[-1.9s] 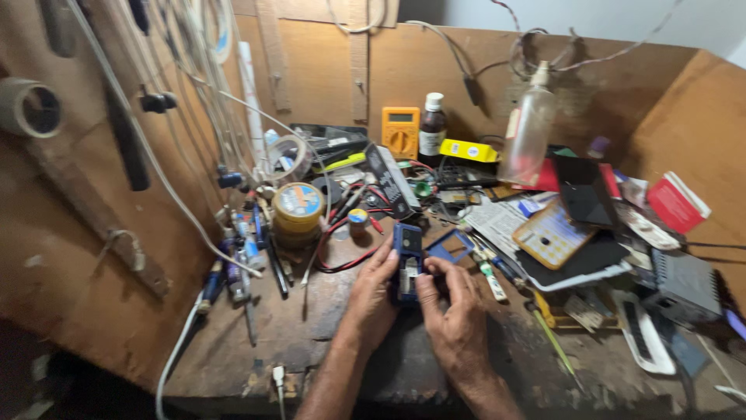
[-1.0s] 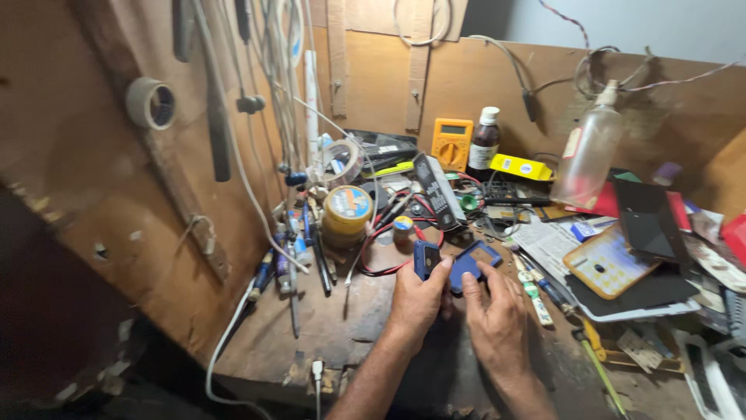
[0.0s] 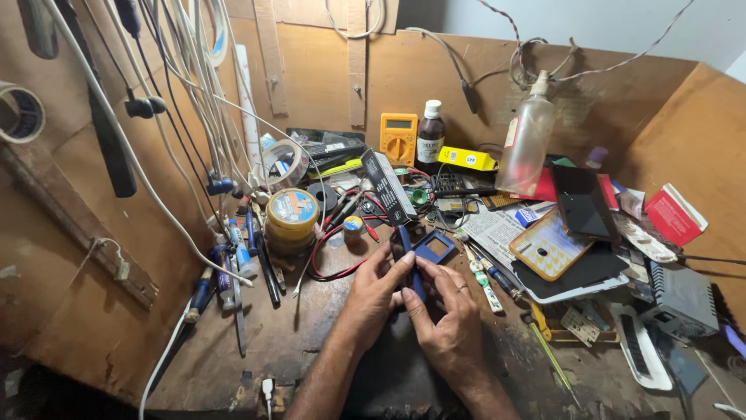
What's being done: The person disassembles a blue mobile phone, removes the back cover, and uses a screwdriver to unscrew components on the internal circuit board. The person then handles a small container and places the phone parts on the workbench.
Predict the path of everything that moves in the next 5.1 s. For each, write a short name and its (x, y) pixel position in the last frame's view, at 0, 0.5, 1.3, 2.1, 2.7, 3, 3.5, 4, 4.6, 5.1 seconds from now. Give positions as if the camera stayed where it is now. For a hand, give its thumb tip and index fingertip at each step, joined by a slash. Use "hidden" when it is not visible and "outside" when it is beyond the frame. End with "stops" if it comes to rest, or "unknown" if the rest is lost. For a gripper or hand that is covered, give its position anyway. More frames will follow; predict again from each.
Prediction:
blue mobile phone: (411, 266) (403, 263) (400, 267) (397, 268) (399, 266) (395, 267) (400, 270) (405, 271) stops
left hand: (408, 256)/(413, 247) (400, 257)/(383, 228) (402, 259)/(384, 227) (381, 248)/(381, 227) (390, 259)/(380, 229) (396, 272)/(385, 227) (402, 271)/(391, 232) (412, 272)/(409, 242) (419, 287)/(411, 236) (423, 283)/(417, 245)
right hand: (406, 289)/(419, 260) (425, 298)/(419, 273) (417, 300)/(411, 280) (402, 269)/(411, 270) (398, 249)/(410, 261) (394, 253)/(404, 268) (392, 240)/(409, 260) (395, 229)/(396, 225) (409, 243)/(396, 228) (410, 253)/(397, 225)

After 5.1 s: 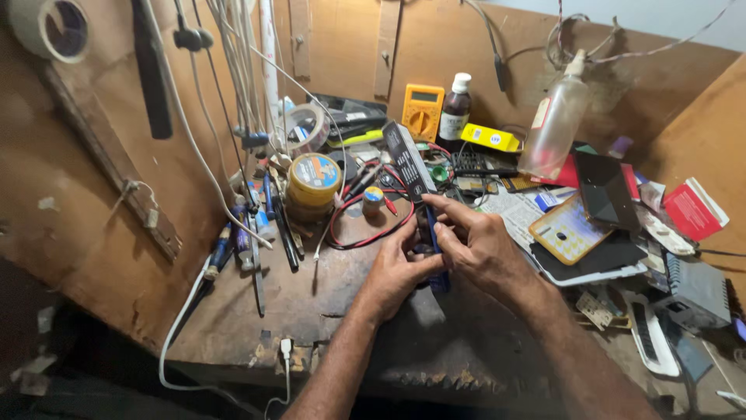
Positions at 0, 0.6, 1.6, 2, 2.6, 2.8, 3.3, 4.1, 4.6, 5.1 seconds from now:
blue mobile phone: (434, 247) (436, 252) (438, 253) (440, 255) (429, 237) (422, 235) stops
left hand: (450, 260)/(445, 222) (453, 265)/(446, 226) (457, 274)/(440, 209) (461, 277)/(447, 213) (441, 246)/(425, 205) (431, 234)/(405, 199) (433, 237)/(413, 204) (410, 230)/(423, 205) (401, 227)/(419, 205) (402, 229)/(421, 207)
right hand: (439, 229)/(426, 200) (438, 207)/(428, 207) (443, 199)/(429, 213) (440, 203)/(436, 213) (452, 202)/(444, 210) (458, 256)/(451, 245) (456, 265)/(450, 251) (441, 263)/(441, 254) (426, 274)/(428, 262) (426, 284)/(422, 267)

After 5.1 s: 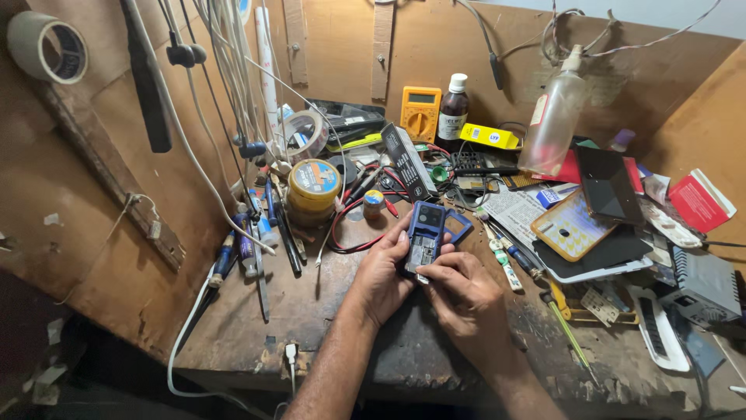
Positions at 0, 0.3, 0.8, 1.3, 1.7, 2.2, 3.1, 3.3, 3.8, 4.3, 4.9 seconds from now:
blue phone back cover: (457, 228) (457, 228) (457, 228) (457, 228) (457, 228) (457, 228) (457, 228) (457, 228) (457, 228) (457, 228) (459, 253)
small grey sticker: (415, 260) (414, 260) (415, 259) (415, 263) (421, 257) (426, 255) (430, 250) (459, 235) (528, 209) (514, 217) (514, 217)
left hand: (404, 229)/(422, 207) (404, 230)/(421, 207) (402, 228)/(420, 205) (401, 228)/(422, 207) (409, 230)/(424, 206) (415, 236)/(425, 209) (419, 235)/(430, 208) (413, 234)/(426, 207) (414, 232)/(432, 212) (415, 231)/(425, 206) (428, 233)/(413, 206)
right hand: (428, 284)/(423, 267) (427, 286)/(421, 268) (420, 286)/(422, 268) (420, 288)/(422, 274) (430, 270)/(433, 261) (431, 258)/(436, 254) (439, 243)/(443, 244) (472, 231)/(473, 234) (526, 207)/(537, 200) (492, 245)/(500, 233) (455, 266)/(454, 246)

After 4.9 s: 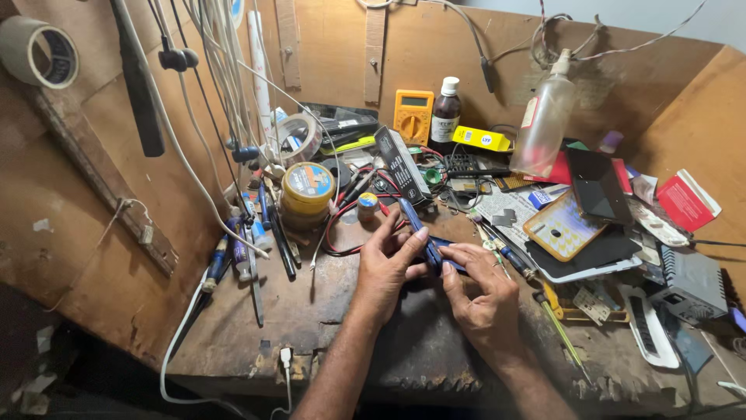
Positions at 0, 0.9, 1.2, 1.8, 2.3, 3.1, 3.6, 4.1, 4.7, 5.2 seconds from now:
blue phone back cover: (449, 253) (463, 249) (464, 254) (473, 256) (456, 259) (449, 229) (459, 234) stops
left hand: (420, 235)/(405, 209) (434, 245)/(406, 205) (432, 242)/(406, 208) (417, 230)/(423, 212) (405, 225)/(391, 200) (415, 228)/(394, 199) (423, 225)/(408, 200) (427, 225)/(412, 199) (428, 223)/(426, 209) (431, 225)/(419, 207)
right hand: (446, 267)/(446, 247) (447, 272)/(447, 247) (456, 266)/(455, 244) (466, 260)/(455, 247) (456, 265)/(461, 250) (453, 249)/(463, 234) (448, 268)/(443, 247) stops

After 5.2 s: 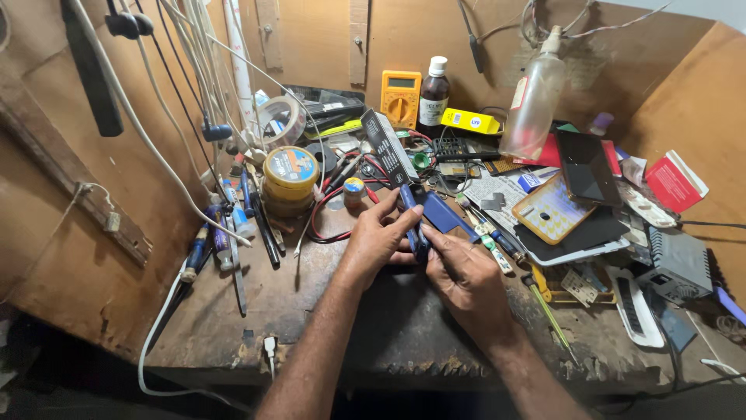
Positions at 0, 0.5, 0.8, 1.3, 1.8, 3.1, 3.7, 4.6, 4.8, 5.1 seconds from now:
blue mobile phone: (414, 224) (406, 222) (405, 221) (403, 221) (403, 219) (403, 212) (405, 214) (409, 213) (412, 215) (419, 219)
left hand: (417, 209)/(405, 191) (407, 213)/(396, 187) (405, 214)/(391, 186) (404, 214)/(390, 186) (406, 217)/(390, 185) (413, 244)/(391, 185) (413, 244)/(398, 185) (418, 251)/(394, 186) (421, 252)/(401, 183) (424, 258)/(410, 191)
right hand: (432, 254)/(426, 226) (429, 261)/(424, 234) (426, 259)/(422, 235) (422, 252)/(416, 231) (421, 238)/(418, 223) (410, 202)/(412, 190) (402, 192)/(398, 177) (427, 193)/(421, 192) (425, 229)/(419, 215) (430, 231)/(426, 215)

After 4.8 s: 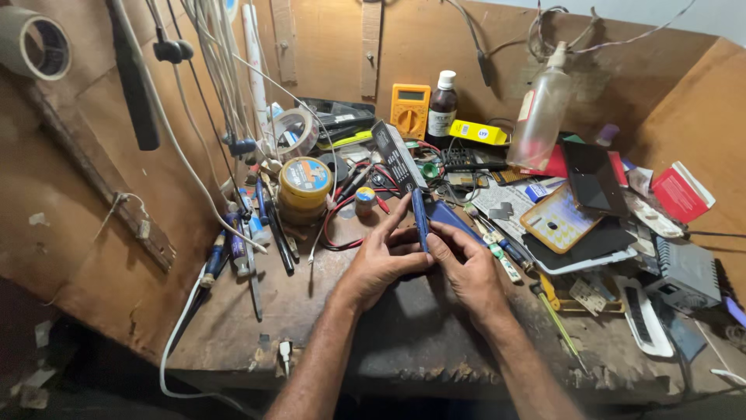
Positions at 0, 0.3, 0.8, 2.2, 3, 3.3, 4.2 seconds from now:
blue mobile phone: (421, 225) (428, 229) (427, 229) (412, 232) (398, 237) (404, 237) (400, 246)
phone circuit board with screen: hidden hidden hidden (412, 229) (395, 232) (399, 232) (384, 237)
thin yellow-green screwdriver: (559, 327) (559, 327) (559, 327) (559, 327) (559, 327) (558, 323) (562, 304)
left hand: (430, 262)/(411, 194) (434, 267)/(419, 202) (426, 264)/(420, 204) (410, 245)/(406, 218) (425, 242)/(406, 219) (432, 246)/(408, 230) (400, 247)/(409, 229)
right hand: (433, 238)/(428, 225) (439, 240)/(434, 225) (449, 241)/(451, 226) (456, 242)/(461, 229) (481, 266)/(482, 257) (555, 324)/(572, 319) (567, 322)/(568, 314)

